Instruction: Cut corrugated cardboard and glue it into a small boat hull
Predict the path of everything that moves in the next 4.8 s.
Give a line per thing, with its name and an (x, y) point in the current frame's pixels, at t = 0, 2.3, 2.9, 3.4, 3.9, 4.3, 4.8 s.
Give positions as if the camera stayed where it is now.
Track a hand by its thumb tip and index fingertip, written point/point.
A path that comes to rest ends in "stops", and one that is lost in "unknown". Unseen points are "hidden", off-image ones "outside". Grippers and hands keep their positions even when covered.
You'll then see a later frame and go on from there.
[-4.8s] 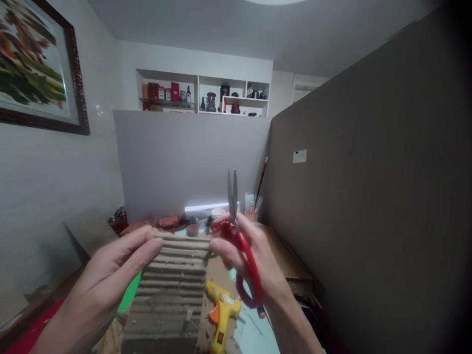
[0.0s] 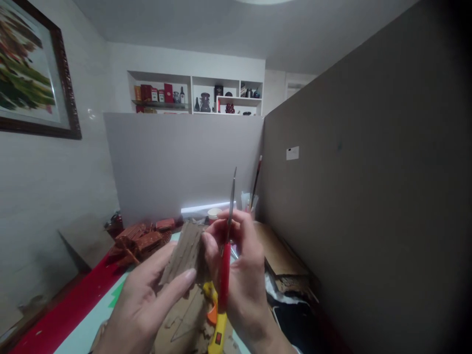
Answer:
red-handled scissors: (227, 241) hidden (222, 243) (221, 243) (201, 246) (205, 237) (207, 237)
corrugated cardboard strip: (188, 253) (169, 230) (184, 239) (184, 246) (175, 249) (179, 254) (173, 252)
left hand: (201, 267)/(204, 244) (167, 245)/(166, 228) (194, 256)/(193, 235) (195, 261)/(196, 237) (190, 259)/(191, 238) (192, 263)/(193, 240) (186, 258)/(187, 233)

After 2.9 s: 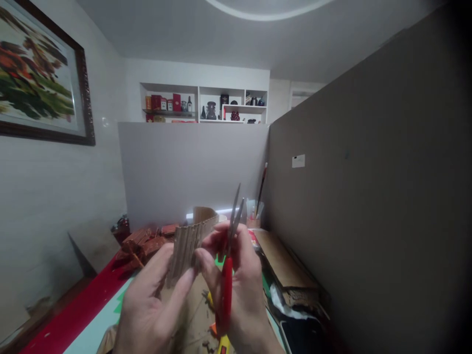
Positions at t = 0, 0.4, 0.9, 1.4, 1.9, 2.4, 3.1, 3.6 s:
red-handled scissors: (229, 251) (228, 251) (208, 253) (212, 245) (214, 245) (229, 247) (234, 231) (264, 225)
corrugated cardboard strip: (192, 246) (192, 253) (182, 255) (186, 260) (181, 258) (186, 261) (193, 264) (186, 250)
right hand: (202, 248)/(212, 233) (207, 247)/(212, 235) (209, 260)/(204, 233) (214, 254)/(212, 230) (210, 253)/(209, 229) (210, 251)/(216, 231) (226, 237)/(226, 223) (239, 222)/(248, 214)

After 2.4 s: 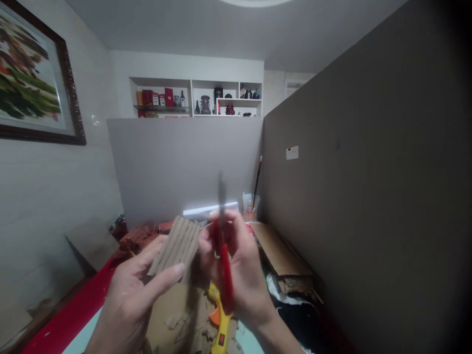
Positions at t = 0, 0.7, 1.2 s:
red-handled scissors: (222, 239) (228, 224) (257, 216)
corrugated cardboard strip: (179, 254) (187, 257) (179, 244)
right hand: (203, 243)/(209, 224) (220, 230)/(219, 216) (232, 214)/(241, 207)

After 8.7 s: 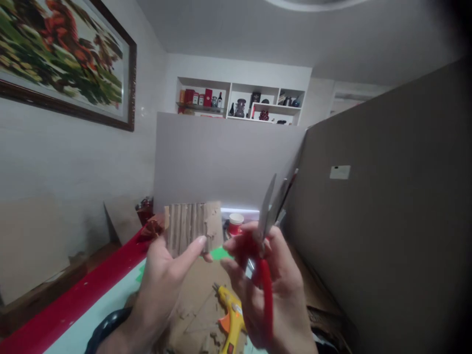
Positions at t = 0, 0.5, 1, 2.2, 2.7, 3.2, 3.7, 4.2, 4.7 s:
red-handled scissors: (260, 247) (232, 244) (230, 251) (278, 240) (281, 230) (248, 238) (284, 233) (272, 235) (278, 233)
corrugated cardboard strip: hidden (198, 235) hidden (212, 244) (191, 222) (186, 220) (215, 234) (224, 258) (220, 271)
right hand: (227, 254)/(240, 231) (228, 255)/(232, 232) (234, 256)/(235, 233) (262, 234)/(275, 219) (261, 234)/(270, 220) (231, 245)/(234, 236) (251, 233)/(258, 222) (249, 246)/(252, 231) (250, 230)/(257, 224)

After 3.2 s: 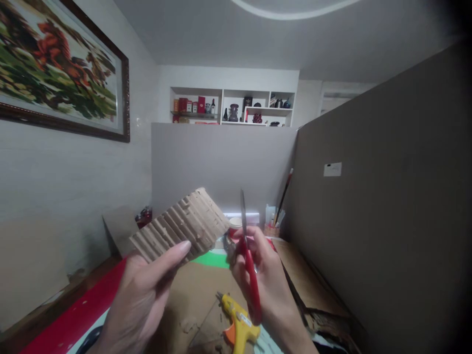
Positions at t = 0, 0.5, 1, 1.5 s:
red-handled scissors: (245, 242) (279, 235) (266, 237) (273, 235)
corrugated cardboard strip: (181, 229) (210, 242) (221, 265) (217, 279)
left hand: (190, 241)/(182, 219) (226, 261)/(225, 234) (202, 248)/(202, 236) (213, 251)/(213, 241)
right hand: (228, 251)/(231, 241) (246, 237)/(254, 226) (244, 251)/(248, 235) (245, 234)/(253, 227)

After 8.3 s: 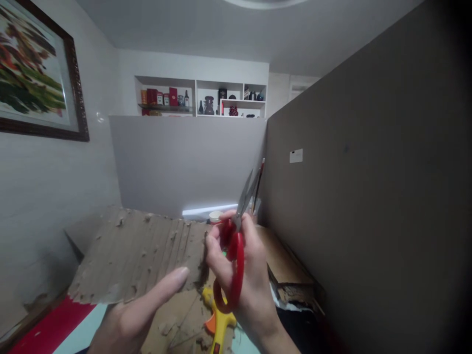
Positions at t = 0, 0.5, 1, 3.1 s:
red-handled scissors: (236, 228) (244, 225) (239, 233) (219, 248)
corrugated cardboard strip: (140, 258) (143, 258) (145, 258) (124, 252)
right hand: (208, 236)/(217, 227) (218, 232)/(227, 213) (225, 232)/(231, 216) (185, 256)/(196, 239)

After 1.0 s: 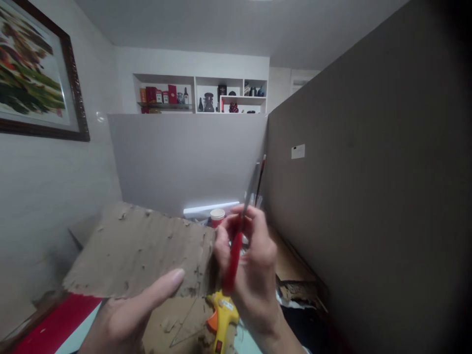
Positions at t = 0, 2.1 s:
red-handled scissors: (239, 230) (218, 245)
corrugated cardboard strip: (144, 256) (122, 250)
left hand: (162, 285)/(171, 271) (164, 251)/(161, 247)
right hand: (225, 229)/(230, 212) (184, 253)/(195, 236)

